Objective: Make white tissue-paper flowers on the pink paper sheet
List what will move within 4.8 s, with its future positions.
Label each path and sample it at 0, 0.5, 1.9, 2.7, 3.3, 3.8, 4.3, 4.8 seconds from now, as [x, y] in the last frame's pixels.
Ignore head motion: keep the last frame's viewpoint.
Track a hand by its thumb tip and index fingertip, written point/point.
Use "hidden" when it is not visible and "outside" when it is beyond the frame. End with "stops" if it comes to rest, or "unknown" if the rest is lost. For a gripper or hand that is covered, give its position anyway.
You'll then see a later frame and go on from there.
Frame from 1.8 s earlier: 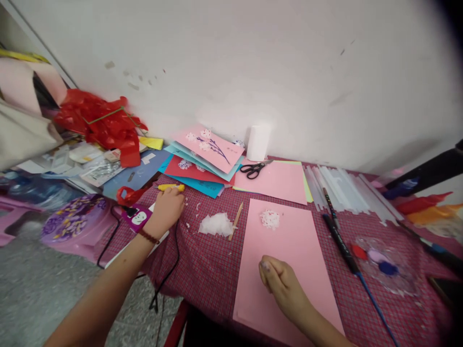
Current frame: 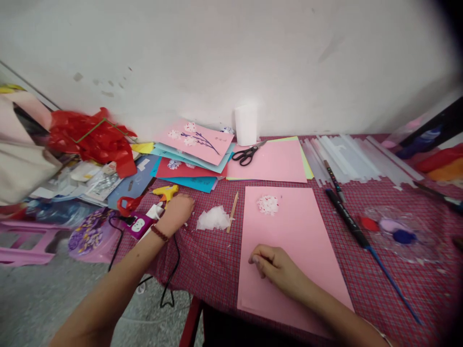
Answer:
left hand: [195, 204]/[193, 206] [234, 226]/[233, 233] [183, 218]/[184, 220] [191, 211]/[193, 214] [265, 245]/[271, 244] [231, 218]/[232, 219] [267, 234]/[268, 239] [269, 231]/[268, 236]
right hand: [253, 258]/[255, 270] [261, 239]/[256, 246] [256, 246]/[253, 255] [255, 249]/[253, 255] [270, 226]/[268, 236] [268, 229]/[265, 234] [278, 220]/[266, 230] [272, 222]/[266, 228]

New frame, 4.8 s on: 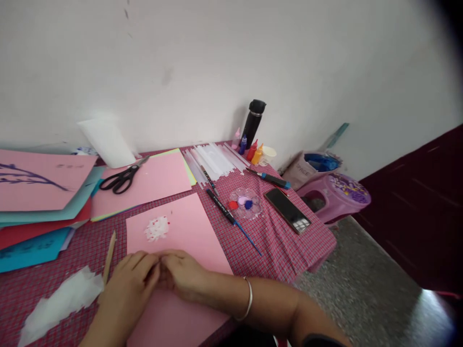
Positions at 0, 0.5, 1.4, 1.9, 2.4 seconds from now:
left hand: [157, 264]/[159, 268] [156, 283]/[172, 258] [154, 257]/[165, 248] unknown
right hand: [155, 253]/[149, 264] [158, 245]/[155, 245] [157, 251]/[153, 236] [223, 196]/[214, 193] unknown

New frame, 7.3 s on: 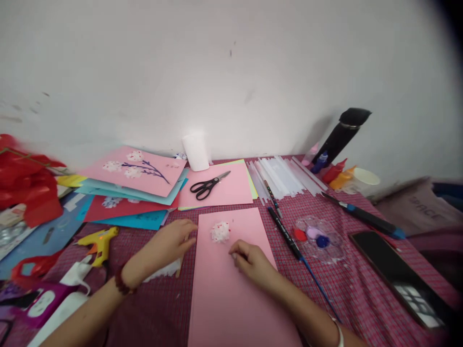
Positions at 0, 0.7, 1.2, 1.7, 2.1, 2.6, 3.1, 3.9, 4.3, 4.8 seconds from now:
blue paintbrush: [319, 286] [319, 286] [319, 286] [319, 286] [319, 286] [319, 286] [319, 286] [319, 286] [319, 286] [310, 272]
pile of white tissue pieces: [166, 271] [166, 271] [175, 257] [154, 260] [151, 267] [158, 259] [165, 252] [157, 256] stops
left hand: [194, 239]/[201, 233] [226, 344]/[234, 311] [168, 266]/[177, 248] [156, 254]/[154, 257] [145, 257]/[152, 244] [141, 278]/[149, 268] [159, 259]/[165, 241] [232, 339]/[241, 307] [232, 337]/[240, 305] [228, 334]/[237, 306]
right hand: [235, 257]/[231, 258] [263, 324]/[249, 313] [263, 321]/[254, 306] [264, 326]/[254, 309] [264, 330]/[255, 314] [266, 334]/[254, 321] [267, 335]/[254, 326] [278, 341]/[263, 323] [313, 260]/[302, 255] [278, 237]/[278, 226]

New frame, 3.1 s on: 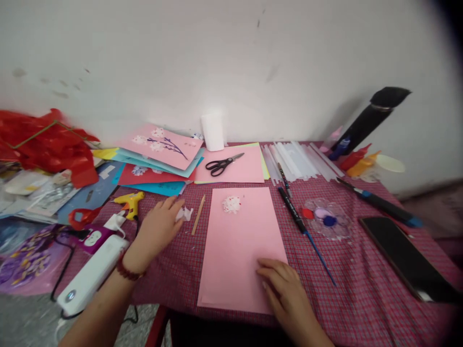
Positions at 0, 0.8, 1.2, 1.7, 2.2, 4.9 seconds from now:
blue paintbrush: [320, 256] [320, 256] [320, 256] [313, 244] [308, 233] [362, 240]
left hand: [181, 215]/[185, 203] [237, 284]/[246, 261] [237, 282]/[246, 260] [234, 280]/[243, 260] stops
right hand: [267, 283]/[257, 275] [277, 285]/[266, 270] [318, 230]/[308, 226] [286, 211]/[287, 202] [318, 245]/[321, 245] [375, 257]/[373, 255]

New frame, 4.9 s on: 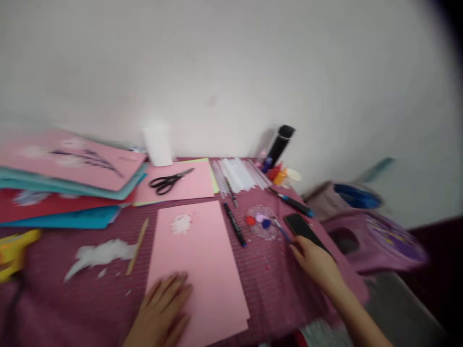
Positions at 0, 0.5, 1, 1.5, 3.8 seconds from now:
yellow hot glue gun: [14, 251] [14, 251] [14, 251] [14, 251] [145, 249]
left hand: [180, 314]/[190, 289] [171, 346]/[189, 306] outside/[180, 321] outside/[178, 326] [154, 296]/[161, 287]

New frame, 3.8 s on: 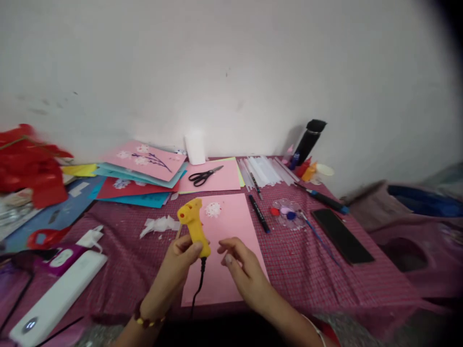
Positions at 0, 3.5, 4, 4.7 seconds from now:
yellow hot glue gun: [192, 220] [208, 235] [199, 240] [188, 237]
translucent glue stick: hidden [258, 176] [246, 212] [244, 256]
left hand: [203, 243]/[206, 243] [208, 244]/[214, 255] [201, 249]/[205, 243] [191, 239]/[198, 245]
right hand: [227, 256]/[219, 248] [252, 176]/[254, 176] [267, 231]/[260, 233] [279, 276]/[266, 278]

